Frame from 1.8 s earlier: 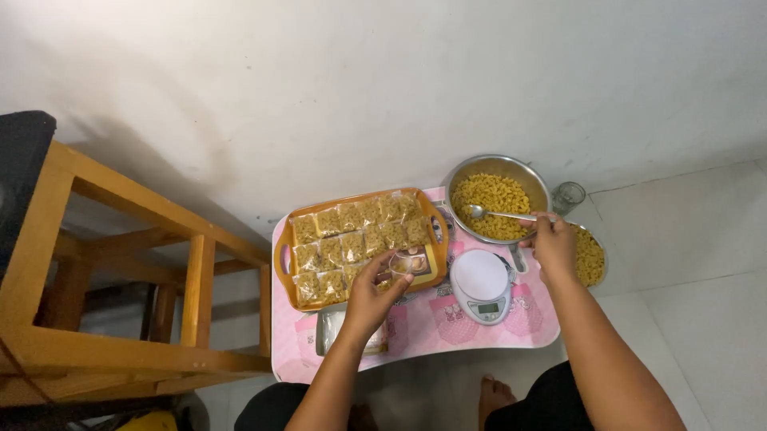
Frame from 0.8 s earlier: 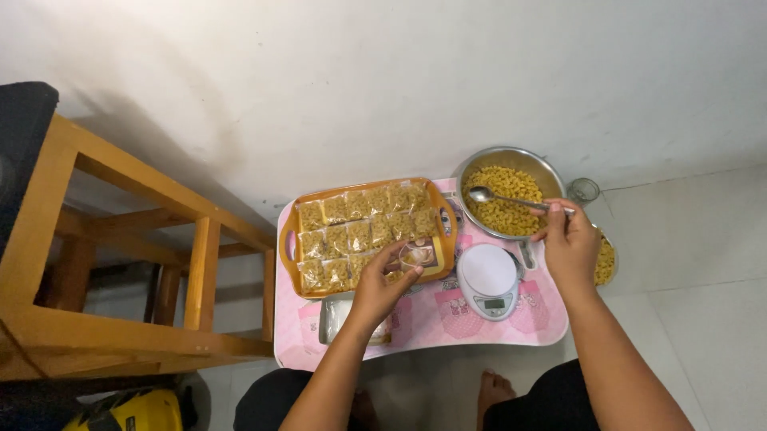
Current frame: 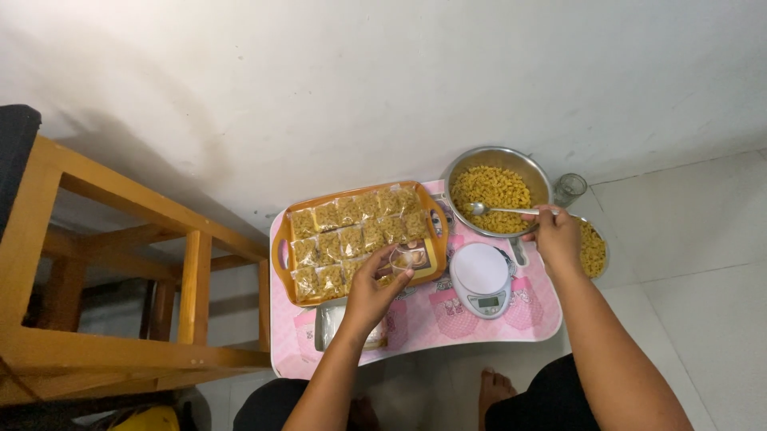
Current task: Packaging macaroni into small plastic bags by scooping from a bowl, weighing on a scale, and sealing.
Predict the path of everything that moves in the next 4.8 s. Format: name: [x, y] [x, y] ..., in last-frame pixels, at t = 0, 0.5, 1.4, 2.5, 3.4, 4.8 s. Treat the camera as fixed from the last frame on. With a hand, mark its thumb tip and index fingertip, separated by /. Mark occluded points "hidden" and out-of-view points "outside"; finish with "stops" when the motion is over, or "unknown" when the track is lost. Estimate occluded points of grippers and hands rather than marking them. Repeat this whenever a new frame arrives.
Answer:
long metal spoon: [511, 211] [511, 207] [471, 217] [506, 211] [448, 247] [514, 206]
right hand: [545, 211]/[535, 208] [546, 211]/[535, 207] [514, 220]/[500, 217] [536, 213]/[528, 211] [480, 247]/[470, 245] [551, 208]/[542, 204]

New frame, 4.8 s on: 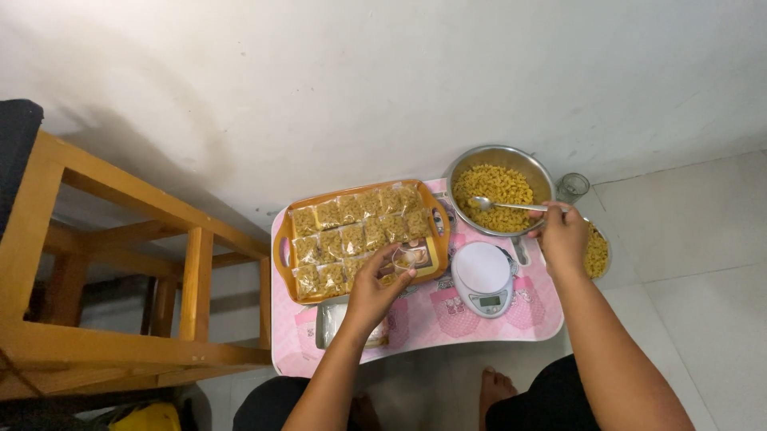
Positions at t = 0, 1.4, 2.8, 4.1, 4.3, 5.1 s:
long metal spoon: [515, 206] [505, 209] [501, 207] [506, 209] [507, 209] [457, 243]
right hand: [552, 208]/[543, 204] [536, 210]/[527, 209] [543, 208]/[531, 204] [540, 212]/[529, 208] [542, 212]/[532, 208] [492, 242]/[481, 240]

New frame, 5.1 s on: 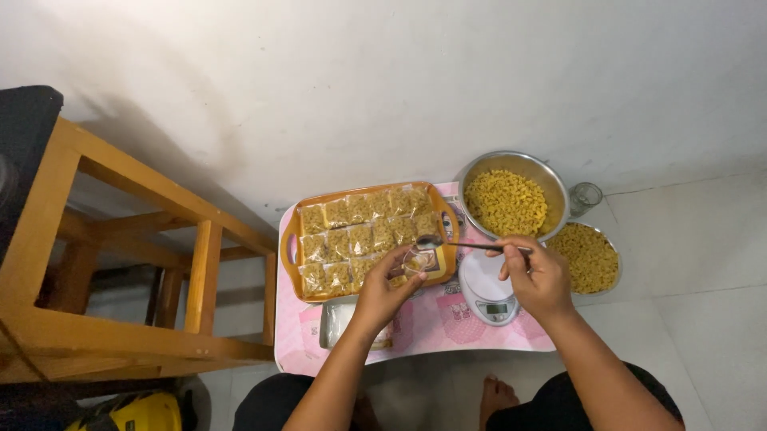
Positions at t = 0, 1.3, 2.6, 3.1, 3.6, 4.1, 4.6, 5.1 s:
long metal spoon: [470, 245] [515, 213] [526, 204] [518, 210] [515, 212] [513, 210] [485, 227] [526, 205]
left hand: [427, 278]/[413, 248] [425, 279]/[411, 248] [404, 262]/[399, 237] [416, 271]/[404, 240] [418, 272]/[408, 242] [421, 277]/[409, 245] [422, 277]/[410, 246] [404, 261]/[399, 238]
right hand: [506, 246]/[495, 244] [555, 218]/[544, 214] [565, 207]/[553, 204] [545, 214]/[535, 214] [551, 217]/[541, 213] [556, 213]/[544, 208] [523, 232]/[510, 227] [557, 212]/[546, 209]

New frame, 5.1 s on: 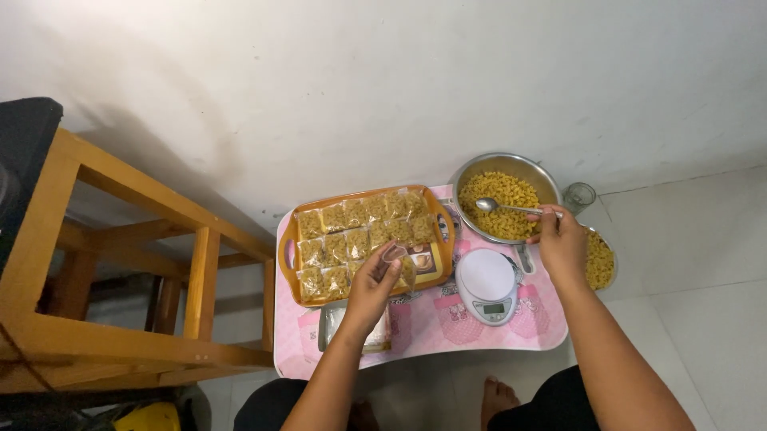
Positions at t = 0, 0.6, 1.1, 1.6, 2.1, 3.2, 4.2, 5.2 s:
small clear zip bag of macaroni: [401, 266] [401, 275] [465, 280] [480, 274] [477, 267] [478, 269] [442, 281] [411, 296]
left hand: [398, 265]/[394, 242] [377, 260]/[389, 245] [452, 261]/[464, 246] [472, 264]/[468, 257] [449, 248]/[442, 236] [458, 252]/[445, 240] [436, 275]/[432, 243] [407, 282]/[408, 273]
right hand: [548, 214]/[538, 211] [555, 222]/[565, 215] [475, 269]/[472, 266] [486, 262]/[489, 265] [501, 253]/[502, 267] [498, 255]/[502, 272] [450, 280]/[449, 269] [414, 285]/[419, 275]

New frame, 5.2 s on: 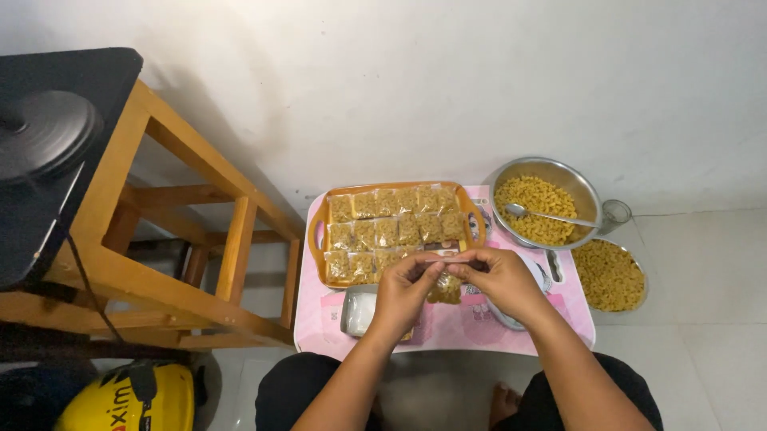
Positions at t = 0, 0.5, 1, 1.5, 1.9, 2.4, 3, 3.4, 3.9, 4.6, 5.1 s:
small clear zip bag of macaroni: [445, 283] [453, 281] [453, 281] [449, 276] [455, 270] [454, 265] [453, 265] [456, 269] [452, 271] [454, 285] [456, 283]
left hand: [442, 269]/[443, 261] [448, 272]/[451, 265] [449, 273]/[451, 269] [460, 285]/[449, 251] [466, 299]/[455, 272] [469, 295]/[456, 279] [468, 298]/[452, 282] [464, 295]/[455, 285] [452, 277]/[449, 272] [454, 278]/[450, 276] [473, 296]/[466, 286]
right hand: [448, 273]/[452, 265] [457, 272]/[456, 266] [454, 270]/[453, 271] [462, 268]/[459, 267] [459, 281]/[463, 246] [457, 284]/[465, 238] [458, 283]/[466, 237] [460, 283]/[464, 244] [455, 294]/[456, 253] [463, 276]/[461, 263] [462, 275]/[462, 258]

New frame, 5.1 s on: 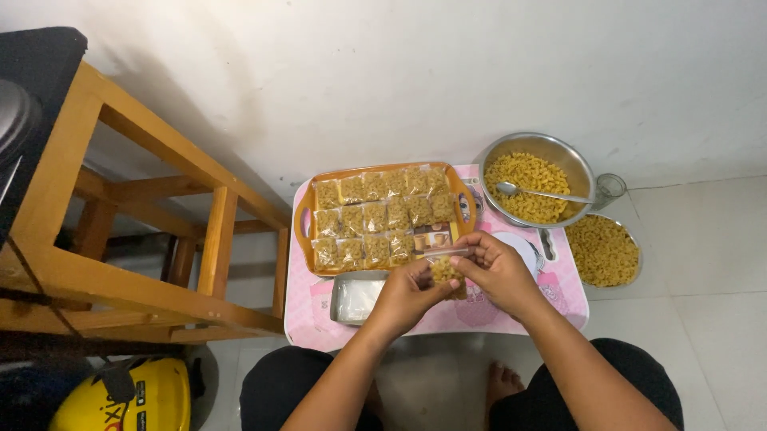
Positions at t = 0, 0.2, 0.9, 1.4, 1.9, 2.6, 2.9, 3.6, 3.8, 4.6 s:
small clear zip bag of macaroni: [447, 273] [447, 271] [443, 274] [440, 273] [441, 266] [428, 226] [421, 226] [428, 237] stops
left hand: [464, 286]/[457, 276] [457, 297]/[445, 285] [434, 263]/[441, 265] [438, 263]/[435, 247] [430, 254]/[434, 248] [404, 208]/[412, 211] [397, 210]/[401, 211] [368, 213]/[367, 208] [370, 219]/[367, 212] [385, 296]/[385, 287]
right hand: [454, 264]/[453, 246] [455, 262]/[455, 242] [458, 260]/[457, 239] [455, 265]/[452, 253] [458, 253]/[457, 247] [443, 206]/[442, 203] [442, 209]/[440, 209] [440, 229]/[440, 229] [445, 226]/[446, 224] [522, 210]/[520, 201]

